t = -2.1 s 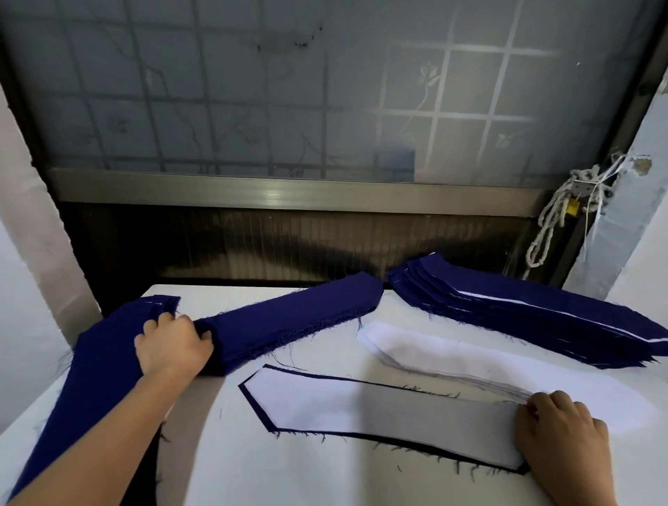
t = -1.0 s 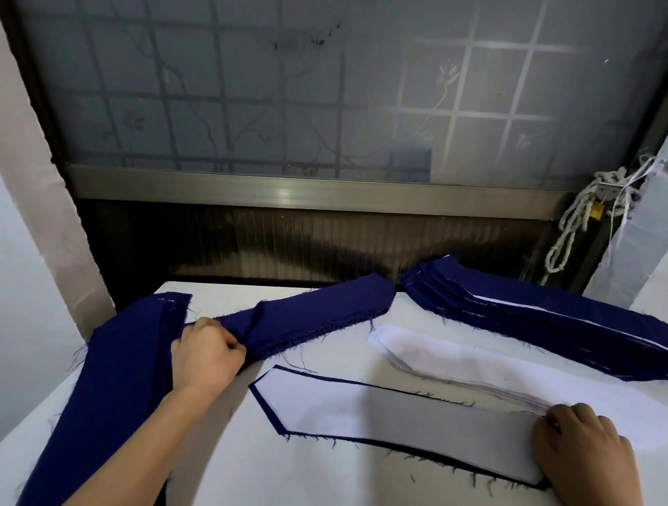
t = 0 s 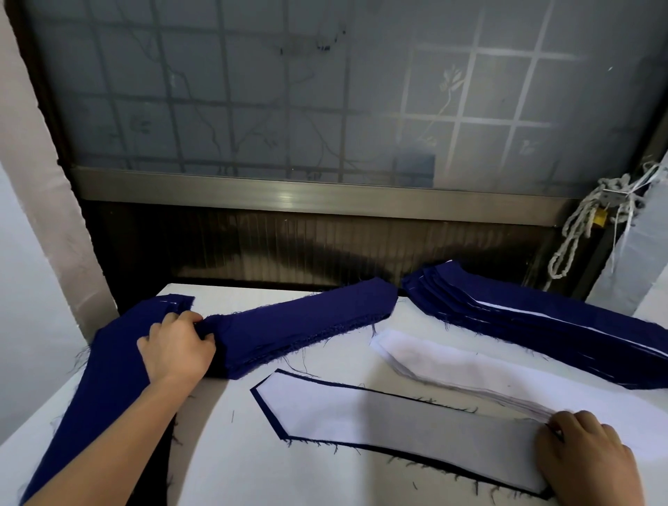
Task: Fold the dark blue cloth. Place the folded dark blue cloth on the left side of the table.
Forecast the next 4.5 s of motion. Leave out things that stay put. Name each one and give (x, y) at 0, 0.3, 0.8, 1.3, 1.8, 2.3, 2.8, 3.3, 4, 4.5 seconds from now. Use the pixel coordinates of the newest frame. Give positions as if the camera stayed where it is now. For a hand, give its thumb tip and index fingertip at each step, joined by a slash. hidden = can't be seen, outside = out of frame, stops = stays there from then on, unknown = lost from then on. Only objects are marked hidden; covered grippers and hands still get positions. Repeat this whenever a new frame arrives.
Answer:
dark blue cloth piece: (297, 318) (298, 319) (305, 322) (326, 331) (347, 381) (401, 398) (407, 427) (414, 425) (408, 431) (408, 430)
left hand: (206, 336)/(194, 318) (204, 344)/(201, 331) (295, 366)/(295, 372) (322, 386)/(324, 387) (261, 354)/(269, 351) (261, 351)/(258, 353) (274, 366)/(268, 374) (273, 366)/(269, 378) (278, 364)/(259, 372) (289, 371)/(262, 379)
right hand: (547, 429)/(549, 433) (555, 446)/(560, 446) (550, 436)/(554, 439) (458, 435)/(462, 388) (407, 390)/(385, 384) (557, 416)/(563, 405) (571, 429)/(575, 414) (582, 422)/(585, 420) (577, 437)/(570, 434) (549, 427)/(565, 452)

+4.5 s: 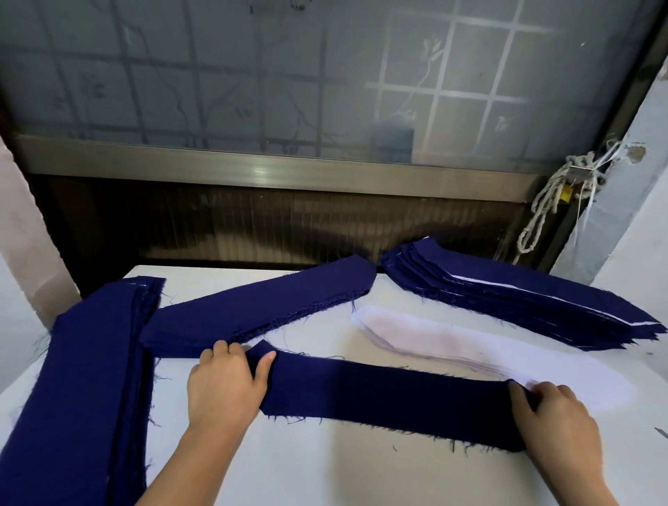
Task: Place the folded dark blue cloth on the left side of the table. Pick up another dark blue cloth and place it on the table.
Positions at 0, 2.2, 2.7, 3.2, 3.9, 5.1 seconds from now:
dark blue cloth piece: (388, 398) (75, 435) (74, 389) stops
dark blue cloth piece: (263, 303) (263, 303) (263, 303) (278, 299) (280, 296) (343, 378)
left hand: (270, 349)/(242, 358) (135, 298)/(117, 270) (180, 291)/(172, 295) (183, 316)/(180, 322) (208, 317)/(202, 281) (254, 345)/(255, 337)

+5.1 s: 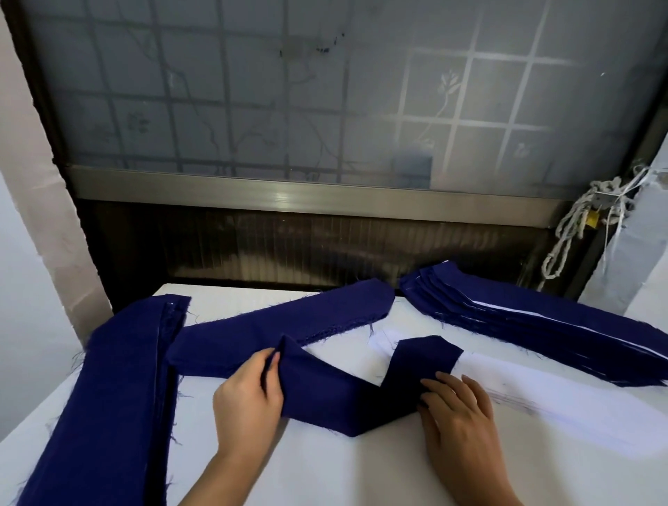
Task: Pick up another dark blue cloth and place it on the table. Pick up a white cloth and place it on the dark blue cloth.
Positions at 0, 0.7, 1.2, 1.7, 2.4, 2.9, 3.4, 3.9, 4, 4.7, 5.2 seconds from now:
dark blue cloth piece: (360, 405) (389, 385) (395, 423) (395, 427) (385, 420) (381, 420) (387, 426) (391, 449) stops
white cloth piece: (527, 386) (527, 386) (527, 386) (527, 386) (516, 383) (515, 382) (455, 360) (425, 423) (425, 422) (398, 416) (400, 414)
left hand: (273, 367)/(275, 359) (249, 355)/(252, 358) (254, 377)/(253, 377) (257, 380)/(253, 371) (289, 398)/(286, 399) (289, 388)/(289, 394) (291, 390)/(294, 393) (297, 378)/(299, 410) (297, 385)/(295, 405) (276, 368)/(270, 378) (263, 374)/(261, 363)
right hand: (428, 397)/(422, 406) (520, 403)/(532, 389) (547, 419)/(541, 405) (554, 429)/(542, 411) (403, 347)/(403, 345) (418, 344)/(416, 352) (451, 345)/(451, 351) (303, 396)/(303, 397) (311, 398)/(306, 370) (459, 410)/(445, 369) (531, 423)/(540, 394)

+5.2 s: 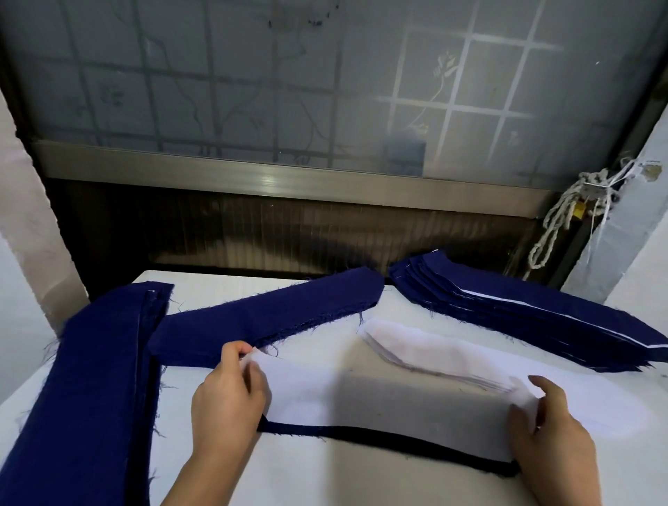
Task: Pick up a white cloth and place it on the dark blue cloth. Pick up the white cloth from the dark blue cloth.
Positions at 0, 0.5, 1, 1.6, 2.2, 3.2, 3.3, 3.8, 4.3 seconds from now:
white cloth piece: (391, 403) (392, 410) (394, 412) (478, 446) stops
white cloth piece: (506, 368) (506, 368) (506, 368) (508, 372) (499, 370) (407, 408) (408, 407) (413, 399) (391, 397)
left hand: (251, 364)/(248, 353) (258, 374)/(262, 380) (251, 377)/(254, 374) (264, 381)/(267, 381) (267, 381)/(267, 385) (282, 370)/(272, 398) (279, 371)/(267, 397) (274, 364)/(281, 362) (263, 359)/(265, 368)
right hand: (518, 409)/(527, 381) (517, 426)/(519, 402) (536, 433)/(542, 406) (404, 331)/(402, 336) (411, 331)/(405, 338) (303, 380)/(298, 347) (316, 382)/(307, 347) (333, 386)/(320, 348) (512, 427)/(489, 390)

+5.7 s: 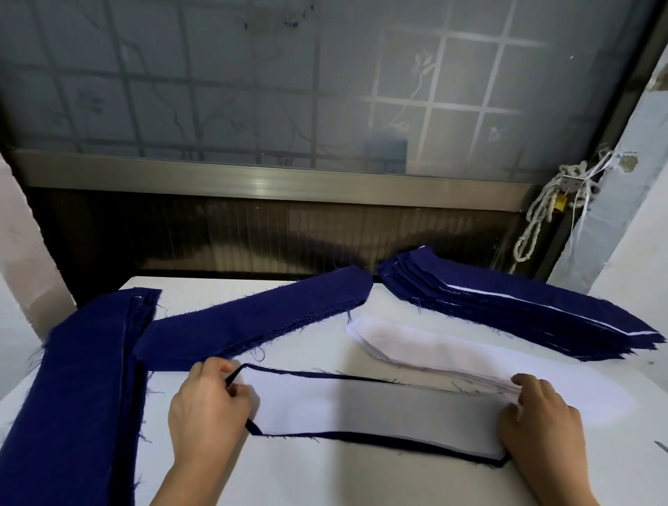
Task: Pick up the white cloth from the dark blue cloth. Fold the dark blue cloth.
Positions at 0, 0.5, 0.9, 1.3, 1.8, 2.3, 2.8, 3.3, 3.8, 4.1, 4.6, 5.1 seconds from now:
dark blue cloth piece: (256, 316) (269, 311) (279, 310) (279, 309) (313, 324) (346, 375) (364, 370) (374, 411) (374, 411) (377, 413) stops
left hand: (235, 391)/(232, 375) (172, 326)/(165, 331) (193, 341)/(193, 337) (193, 336)/(176, 302) (305, 392)/(330, 370) (254, 348)/(270, 331) (221, 343)/(222, 343) (237, 375)/(233, 383) (235, 371)/(228, 386) (240, 378)/(231, 390) (244, 372)/(219, 380) (247, 384)/(241, 357)
right hand: (520, 423)/(517, 392) (511, 416)/(513, 402) (509, 416)/(512, 404) (511, 419)/(514, 406) (439, 414)/(440, 368) (416, 381)/(409, 368) (513, 379)/(511, 383) (507, 400)/(507, 397) (513, 408)/(512, 389) (513, 410)/(517, 396) (525, 408)/(551, 424) (504, 411)/(507, 390)

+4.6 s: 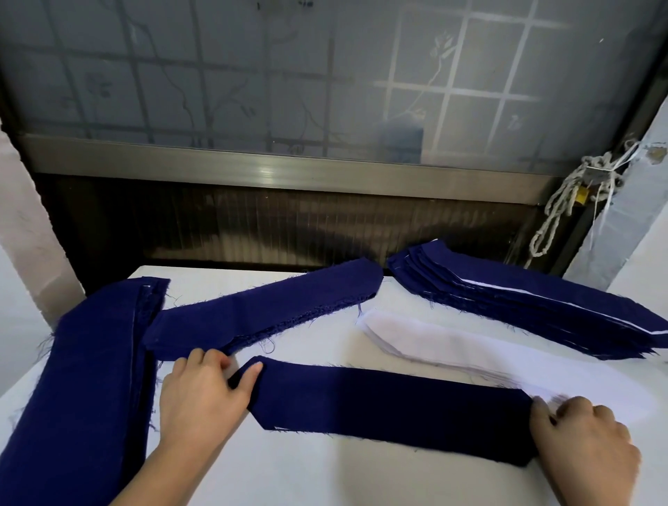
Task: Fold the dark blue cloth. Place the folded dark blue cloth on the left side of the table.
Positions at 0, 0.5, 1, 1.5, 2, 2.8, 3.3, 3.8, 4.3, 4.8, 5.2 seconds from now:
dark blue cloth piece: (391, 408) (397, 411) (325, 437) hidden hidden hidden (50, 412) stops
dark blue cloth piece: (266, 308) (266, 308) (266, 308) (266, 308) (266, 308) (266, 308) (280, 304) (283, 306) (285, 303) (375, 354) (377, 396)
left hand: (254, 364)/(229, 371) (257, 376)/(252, 349) (201, 386)/(193, 385) unknown
right hand: (543, 407)/(570, 424) (522, 409)/(525, 388) (477, 445)/(458, 413) unknown

